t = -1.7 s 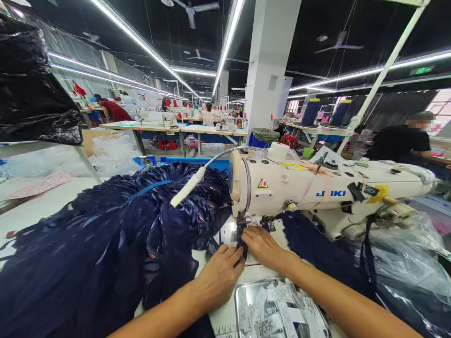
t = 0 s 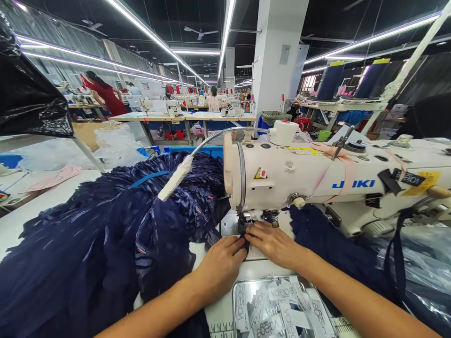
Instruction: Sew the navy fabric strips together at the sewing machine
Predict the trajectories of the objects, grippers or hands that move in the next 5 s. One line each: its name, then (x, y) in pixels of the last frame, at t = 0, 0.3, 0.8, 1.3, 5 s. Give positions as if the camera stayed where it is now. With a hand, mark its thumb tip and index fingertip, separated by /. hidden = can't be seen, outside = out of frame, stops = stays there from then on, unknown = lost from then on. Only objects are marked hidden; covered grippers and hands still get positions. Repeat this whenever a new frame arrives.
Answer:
navy fabric strip: (244, 240) (246, 233) (245, 229) (244, 226) (235, 233)
left hand: (237, 261)/(248, 256) (244, 251)/(250, 248) (244, 246)/(250, 242) (246, 240)/(250, 235) outside
right hand: (252, 241)/(245, 240) (256, 233)/(245, 230) (257, 231)/(244, 228) (257, 228)/(244, 225) (259, 230)/(244, 224)

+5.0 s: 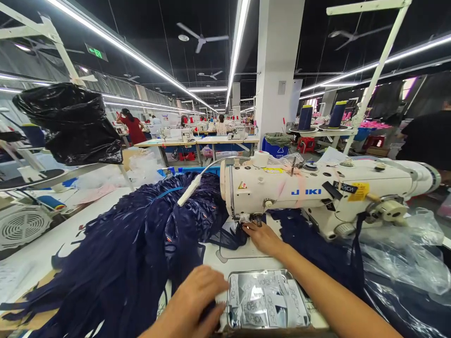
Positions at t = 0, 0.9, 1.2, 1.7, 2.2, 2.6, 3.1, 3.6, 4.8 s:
navy fabric strip: (234, 237) (238, 229) (239, 230) (239, 229) (239, 228) (239, 227) (238, 227) (233, 223) (234, 224)
left hand: (219, 310)/(233, 292) (231, 237)/(237, 237) (230, 241)/(241, 238) (228, 250)/(239, 240) (226, 241)/(239, 239) (225, 240)/(239, 238) (224, 232)/(239, 232) (226, 229)/(232, 226) (227, 226)/(234, 226)
right hand: (253, 234)/(242, 229) (245, 239)/(239, 235) (247, 238)/(240, 238) (247, 240)/(241, 239) (247, 240)/(240, 235) (245, 240)/(240, 234) (246, 230)/(240, 228) unknown

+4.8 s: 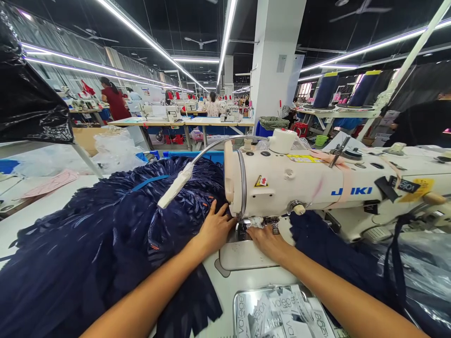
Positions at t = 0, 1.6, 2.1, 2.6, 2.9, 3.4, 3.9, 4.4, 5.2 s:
navy fabric strip: (235, 223) (216, 211) hidden hidden hidden hidden hidden hidden hidden
navy fabric strip: hidden hidden (243, 285) (243, 285) (238, 274) (249, 274) (239, 226) (239, 238) (245, 244)
small navy fabric piece: hidden hidden hidden hidden hidden hidden (299, 232) (287, 214) (257, 242)
left hand: (227, 226)/(235, 226) (208, 330)/outside (203, 301)/(215, 251) outside (217, 265)/(230, 261) (243, 268)/(234, 284) (242, 243)/(248, 253) (235, 262)/(250, 258) (238, 261)/(249, 263)
right hand: (254, 233)/(245, 230) (196, 210)/(201, 202) (206, 206)/(207, 201) (206, 224)/(203, 218) (282, 263)/(266, 261) (342, 267)/(335, 274) (298, 233)/(297, 233) (294, 225)/(287, 225) (258, 246)/(256, 246)

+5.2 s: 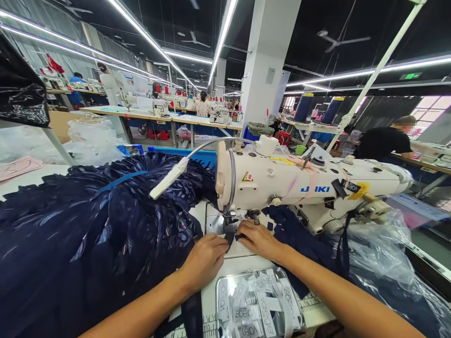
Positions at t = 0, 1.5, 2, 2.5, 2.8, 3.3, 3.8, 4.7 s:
navy fabric strip: (228, 238) (231, 240) (229, 231) (229, 229) (229, 227) stops
small navy fabric piece: (239, 236) (230, 230) hidden hidden hidden hidden hidden hidden
left hand: (222, 251)/(232, 253) (218, 259)/(231, 255) (224, 250)/(233, 244) (225, 247)/(234, 242) (226, 243)/(233, 238) (210, 238)/(225, 237) (213, 239)/(228, 236) (209, 241)/(226, 236)
right hand: (240, 239)/(238, 239) (236, 237)/(232, 242) (241, 232)/(228, 230) (243, 231)/(228, 228) (243, 230)/(229, 226) (235, 234)/(229, 229) (236, 236)/(227, 236) (234, 238)/(229, 236)

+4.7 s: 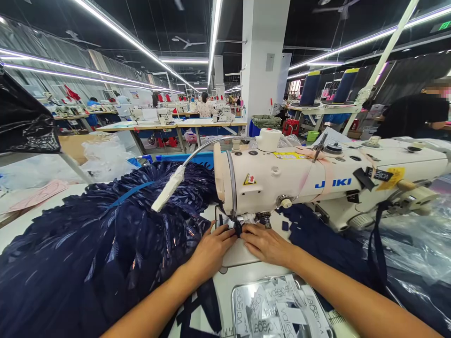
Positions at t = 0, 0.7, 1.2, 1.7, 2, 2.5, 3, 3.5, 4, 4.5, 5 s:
navy fabric strip: (237, 228) (238, 224) (230, 221) (232, 221) (234, 222) (235, 227) hidden hidden hidden hidden hidden
navy fabric strip: (209, 299) (209, 299) (209, 299) (209, 299) (209, 299) (209, 299) (220, 302) (223, 279) (232, 298) (247, 236) (242, 252)
small navy fabric piece: hidden hidden hidden hidden hidden hidden hidden (286, 211) (257, 228) (259, 235) (248, 231)
left hand: (221, 247)/(238, 240) (221, 233)/(235, 229) (223, 231)/(231, 224) (223, 229)/(231, 224) (224, 226)/(232, 223) (221, 228)/(233, 226) (206, 261)/(215, 263) (206, 258)/(218, 255) (226, 291)/(220, 292) (239, 247)/(244, 257) (228, 276)/(246, 263)
right hand: (246, 242)/(241, 240) (243, 219)/(238, 221) (245, 226)/(244, 228) (243, 227)/(236, 228) (246, 228)/(242, 228) (248, 226)/(239, 225) (250, 262)/(252, 271) (288, 228)/(287, 230) (260, 235)/(257, 239) (261, 241)/(261, 241) (255, 238)/(253, 242)

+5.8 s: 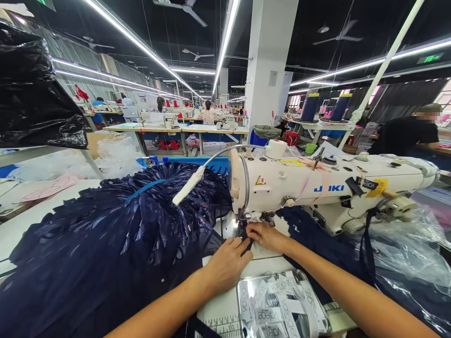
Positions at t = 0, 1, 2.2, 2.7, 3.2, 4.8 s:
navy fabric strip: (245, 240) (244, 237) (243, 229) (238, 227) (241, 228) (235, 221)
left hand: (239, 262)/(247, 260) (239, 255)/(247, 252) (244, 246)/(251, 241) (234, 237)/(242, 236) (232, 242)/(243, 238) (227, 229)/(234, 222)
right hand: (250, 235)/(249, 240) (255, 235)/(245, 233) (254, 230)/(244, 226) (250, 236)/(243, 235) (251, 238)/(244, 237) unknown

